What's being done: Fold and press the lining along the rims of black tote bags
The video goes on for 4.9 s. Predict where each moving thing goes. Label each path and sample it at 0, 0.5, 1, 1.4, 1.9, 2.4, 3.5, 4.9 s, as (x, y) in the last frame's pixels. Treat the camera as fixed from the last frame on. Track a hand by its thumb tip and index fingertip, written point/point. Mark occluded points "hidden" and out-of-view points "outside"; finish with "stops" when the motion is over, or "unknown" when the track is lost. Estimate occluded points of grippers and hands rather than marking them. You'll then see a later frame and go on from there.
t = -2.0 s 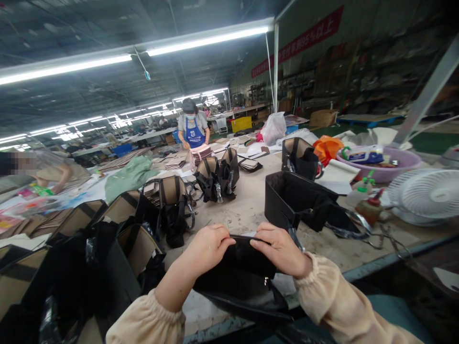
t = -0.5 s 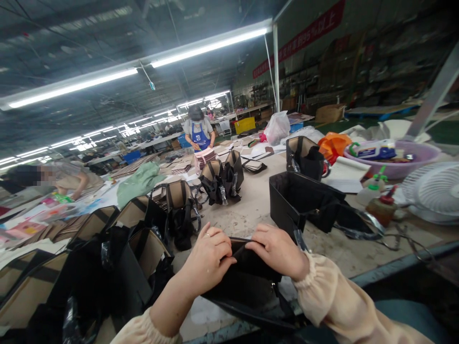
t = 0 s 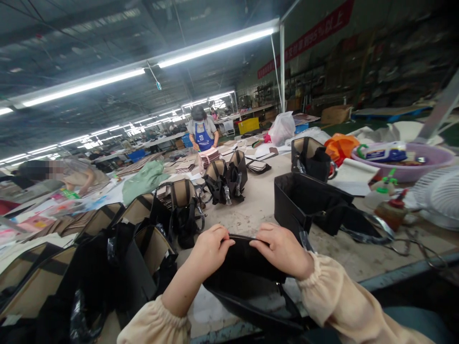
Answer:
black tote bag: (248, 284) (249, 285) (249, 290) (249, 293) (247, 293) (247, 292) (246, 296) (248, 288)
left hand: (231, 240)/(228, 245) (231, 237)/(227, 242) (230, 237)/(226, 242) (227, 239)/(223, 245) (221, 253)/(221, 243) (220, 254)/(220, 257) (220, 237)/(216, 243) (218, 237)/(216, 243)
right hand: (252, 241)/(260, 249) (252, 241)/(261, 250) (249, 246)/(262, 252) (237, 246)/(246, 247) (237, 244)/(245, 247) (237, 244)/(245, 247) (237, 243)/(245, 247) (268, 254)/(272, 255)

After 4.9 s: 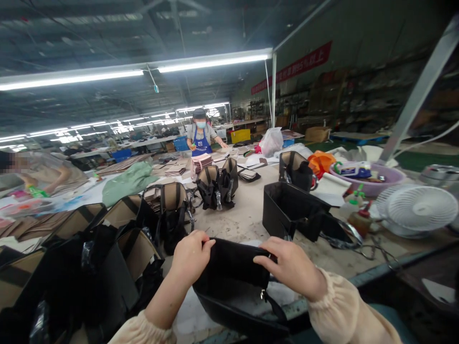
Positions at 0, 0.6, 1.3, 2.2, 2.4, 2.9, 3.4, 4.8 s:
black tote bag: (238, 290) (234, 283) (231, 286) (232, 294) (233, 295) (234, 296) (234, 297) (236, 299)
left hand: (210, 239)/(208, 246) (209, 239)/(208, 246) (215, 250)/(212, 254) (212, 256)/(211, 247) (217, 255)/(213, 250) (216, 259)/(211, 254) (211, 248)/(208, 257) (207, 249)/(204, 256)
right hand: (258, 256)/(262, 258) (256, 253)/(262, 260) (253, 274)/(264, 274) (230, 250)/(238, 256) (230, 251)/(237, 257) (230, 251)/(237, 257) (229, 248)/(238, 255) (218, 251)/(225, 253)

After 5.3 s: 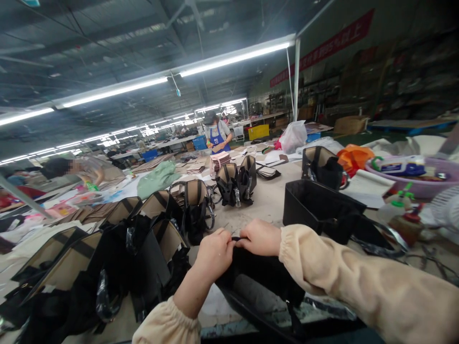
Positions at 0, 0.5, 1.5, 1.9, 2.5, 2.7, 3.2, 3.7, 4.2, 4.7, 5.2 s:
black tote bag: (260, 290) (262, 291) (264, 300) (263, 301) (262, 297) (262, 296) (261, 294) (259, 290) (253, 288) stops
left hand: (231, 242)/(229, 249) (226, 266)/(226, 234) (232, 258)/(232, 259) (234, 250)/(233, 256) (233, 244)/(230, 251) (234, 243)/(230, 251) (233, 242)/(230, 250) (234, 245)/(233, 245) (229, 256)/(229, 245) (228, 254)/(229, 257) (225, 250)/(226, 255)
right hand: (238, 243)/(247, 245) (242, 239)/(248, 242) (250, 243)/(253, 250) (246, 244)/(252, 251) (243, 242)/(249, 248) (242, 241)/(249, 247) (243, 239)/(248, 246) (245, 239)/(248, 244) (245, 241)/(250, 249) (244, 243)/(250, 251) (238, 248)/(237, 242)

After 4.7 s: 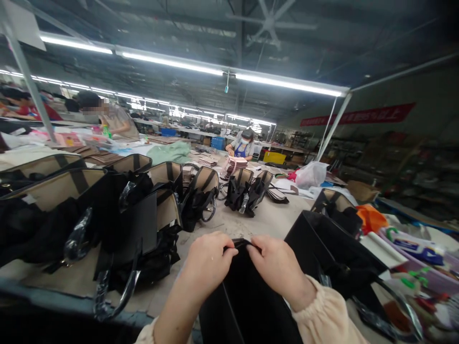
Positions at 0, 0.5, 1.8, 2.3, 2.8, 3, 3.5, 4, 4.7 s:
black tote bag: (247, 301) (249, 298) (251, 291) (249, 290) (253, 292) (254, 294) (256, 294) (253, 293) (251, 291)
left hand: (234, 248)/(234, 252) (231, 243)/(229, 249) (229, 241)/(228, 249) (230, 245)/(231, 248) (227, 246)/(231, 247) (227, 244)/(230, 249) (227, 243)/(230, 247) (225, 240)/(228, 243) (226, 247)/(226, 234)
right hand: (253, 245)/(257, 257) (246, 247)/(244, 240) (243, 244)/(239, 232) (240, 240)/(239, 245) (241, 241)/(242, 245) (241, 247)/(239, 245) (239, 244)/(246, 249) (238, 240)/(241, 246) (233, 241)/(236, 245)

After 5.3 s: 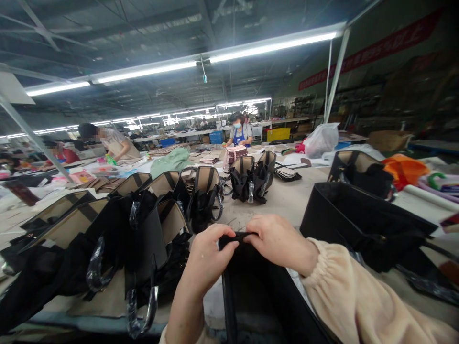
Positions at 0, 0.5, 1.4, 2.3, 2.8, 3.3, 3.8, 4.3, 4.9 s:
left hand: (233, 243)/(236, 238) (236, 238)/(241, 237) (235, 234)/(237, 238) (228, 242)/(225, 230) (225, 240)/(227, 230) (221, 235)/(225, 230) (224, 240)/(227, 232) (223, 239)/(227, 236) (223, 242)/(228, 239)
right hand: (247, 236)/(254, 242) (248, 235)/(255, 240) (247, 235)/(256, 240) (241, 232)/(246, 237) (241, 232)/(246, 237) (240, 232)/(246, 238) (241, 232)/(246, 237) (239, 235)/(244, 239) (239, 236)/(243, 241)

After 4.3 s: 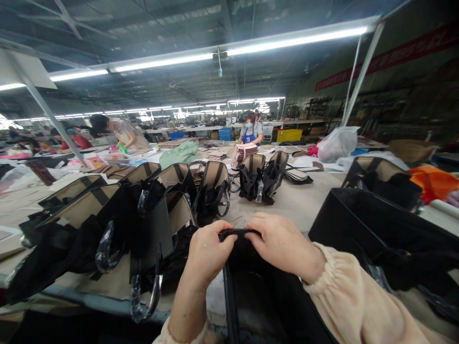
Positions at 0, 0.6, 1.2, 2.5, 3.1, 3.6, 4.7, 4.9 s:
black tote bag: (268, 291) (267, 292) (267, 291) (271, 290) (266, 290) (268, 289) (268, 296) (266, 309)
left hand: (232, 235)/(236, 232) (231, 239)/(237, 236) (231, 237)/(235, 230) (229, 232)/(232, 233) (230, 236)/(229, 229) (229, 233)/(231, 240) (225, 230)/(226, 237) (228, 233)/(230, 230)
right hand: (249, 233)/(254, 238) (249, 235)/(253, 240) (250, 233)/(254, 239) (249, 232)/(254, 238) (240, 231)/(248, 236) (241, 230)/(248, 235) (239, 231)/(246, 235) (242, 234)/(247, 235)

